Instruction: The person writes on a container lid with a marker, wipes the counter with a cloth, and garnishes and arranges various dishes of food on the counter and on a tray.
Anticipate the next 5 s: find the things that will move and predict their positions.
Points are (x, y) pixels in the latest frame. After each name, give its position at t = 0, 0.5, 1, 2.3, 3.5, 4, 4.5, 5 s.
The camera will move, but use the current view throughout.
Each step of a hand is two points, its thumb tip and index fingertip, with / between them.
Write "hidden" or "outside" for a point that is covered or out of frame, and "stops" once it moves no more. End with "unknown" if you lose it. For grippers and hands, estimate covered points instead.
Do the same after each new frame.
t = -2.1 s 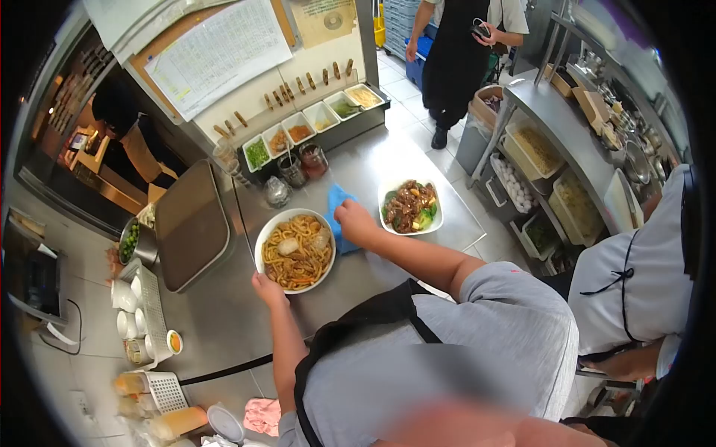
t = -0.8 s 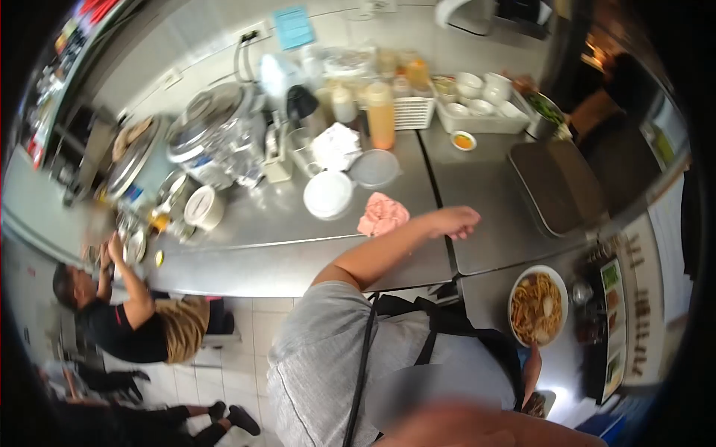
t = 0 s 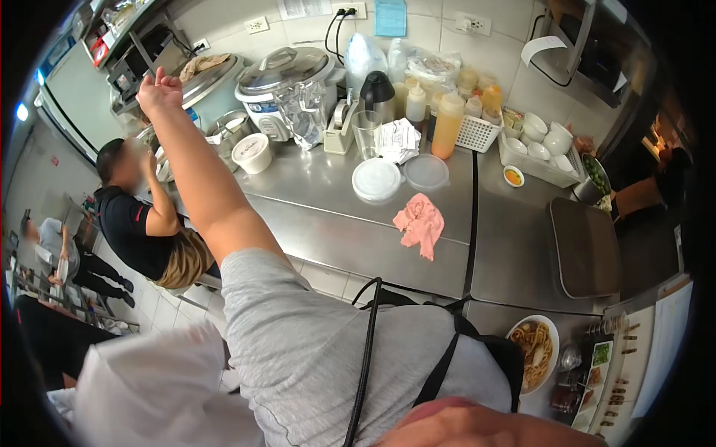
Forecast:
left hand: (148, 78)/(148, 80) (125, 48)/(134, 47) (144, 44)/(152, 45) (221, 35)/(220, 32) (255, 40)/(258, 34) (266, 42)/(266, 40) (134, 41)/(136, 42) outside

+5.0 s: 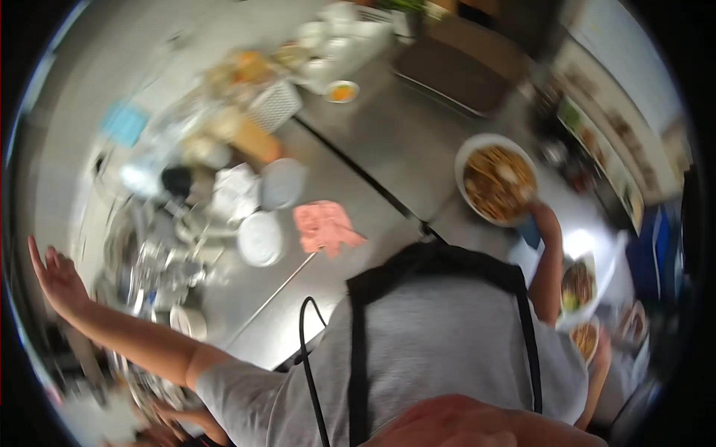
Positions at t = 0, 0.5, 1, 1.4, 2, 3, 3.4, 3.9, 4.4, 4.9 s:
white bowl of noodles: (497, 180) (464, 177) stops
blue cloth: (529, 231) (505, 225) (510, 208) (526, 183) (522, 168) (524, 189) (505, 219) (476, 259) (551, 212) (551, 212)
left hand: (39, 258)/(35, 237) (402, 163)/(399, 158) (419, 194)/(416, 177) (419, 199)/(414, 180) (118, 331)/(104, 341) (292, 293)/(273, 293) (338, 294)/(316, 288) (337, 295)/(319, 290) stops
right hand: (531, 208)/(530, 208) (504, 194)/(503, 198) (508, 180)/(505, 178) (510, 191)/(510, 180) (523, 177)/(522, 166) (526, 206)/(522, 194) (500, 287)/(502, 283) (488, 265)/(485, 260) (577, 157)/(576, 158) (583, 129)/(583, 128)

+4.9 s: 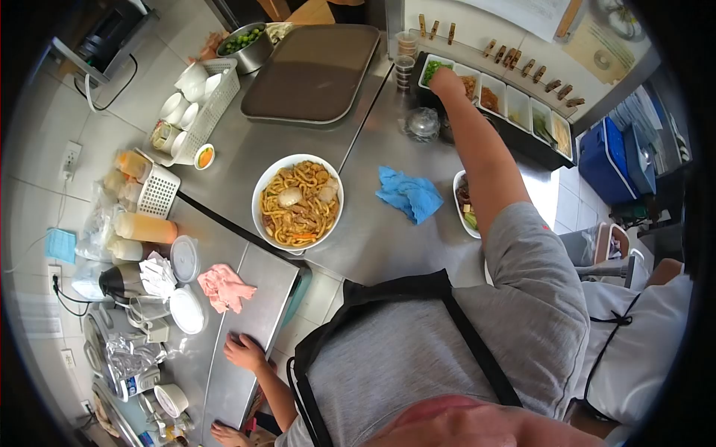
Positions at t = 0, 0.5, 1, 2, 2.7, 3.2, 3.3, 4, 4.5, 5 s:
small metal spoon: hidden hidden (458, 88) (290, 166) (457, 76) hidden hidden hidden (303, 179) hidden
right hand: (436, 80)/(438, 78) (447, 81)/(447, 80) (464, 80)/(470, 81) (327, 175)/(315, 167) (463, 81)/(468, 81) (472, 78)/(473, 79) (469, 79)/(470, 80) (474, 70)/(475, 70) (326, 169)/(318, 167) (476, 53)/(479, 53)

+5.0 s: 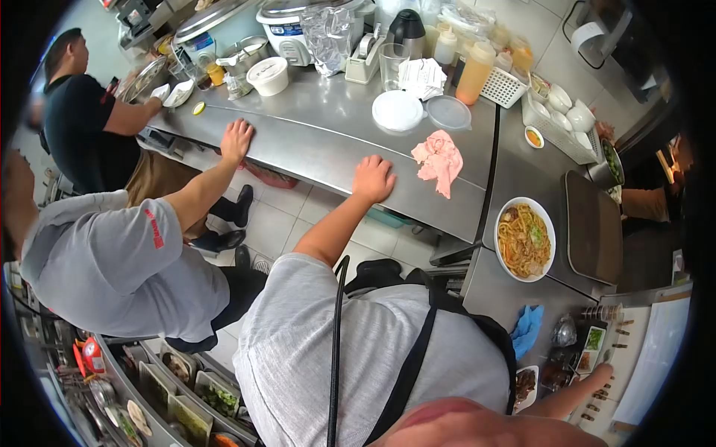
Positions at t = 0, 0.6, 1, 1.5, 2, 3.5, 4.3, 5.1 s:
right hand: (607, 363)/(605, 366) (582, 366)/(582, 370) (609, 352)/(612, 349) (583, 365)/(606, 335) (585, 384)/(617, 370) (585, 282)/(589, 272) (531, 306)/(534, 306) (533, 305)/(535, 306)

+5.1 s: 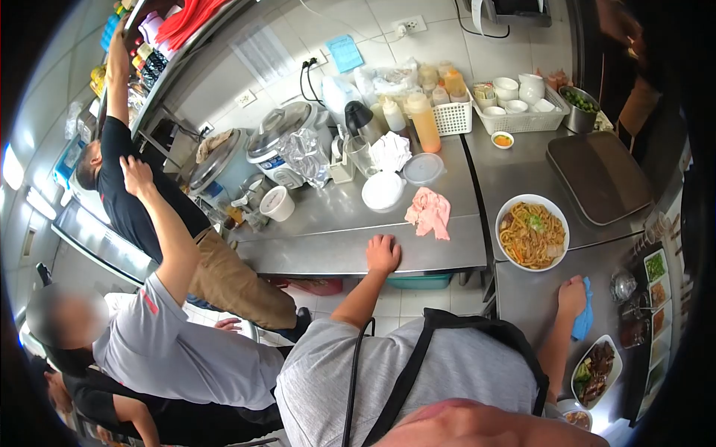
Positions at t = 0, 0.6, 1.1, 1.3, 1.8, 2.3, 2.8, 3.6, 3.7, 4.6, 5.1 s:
white bowl of noodles: (531, 232) (531, 232) (530, 231) (532, 220) (545, 183) stops
blue cloth: (583, 312) (582, 310) (579, 307) (579, 307) (579, 307) (579, 307) (579, 307) hidden hidden (565, 322) (546, 352)
left hand: (396, 247)/(391, 238) (399, 245)/(395, 237) (399, 246)/(394, 239) (399, 246)/(394, 239) (402, 246)/(397, 240) (401, 244)/(392, 238) (399, 245)/(394, 237) (399, 244)/(394, 235) (399, 244)/(394, 236) (448, 216)/(446, 203) (566, 335)/(572, 334)
right hand: (570, 283)/(573, 281) (569, 281)/(572, 280) (537, 261)/(542, 259) (539, 249)/(543, 245) (580, 199)/(581, 193) unknown

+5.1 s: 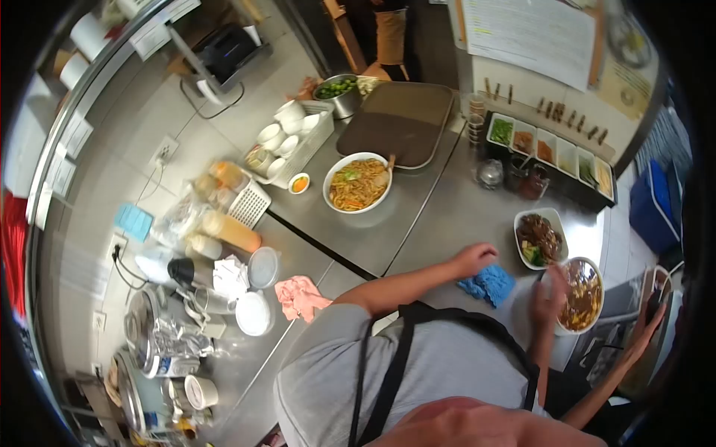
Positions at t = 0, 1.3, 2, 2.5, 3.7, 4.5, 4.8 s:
blue cloth: (488, 284) (488, 284) (488, 284) (488, 284) (499, 239) (417, 235) (420, 188)
white bowl of brown soup: (576, 295) (575, 296) (567, 297) (509, 246) (456, 210) stops
left hand: (492, 259)/(496, 252) (549, 272)/(543, 272) (547, 280)/(542, 275) (475, 236)/(473, 228) (422, 208)/(424, 210) (416, 216)/(414, 213) (436, 178)/(435, 175)
right hand: (544, 284)/(549, 270) (611, 295)/(595, 295) (606, 299)/(591, 294) (556, 233)/(540, 233) (498, 238)/(500, 228) (450, 261)/(451, 247) (510, 221)/(509, 213)

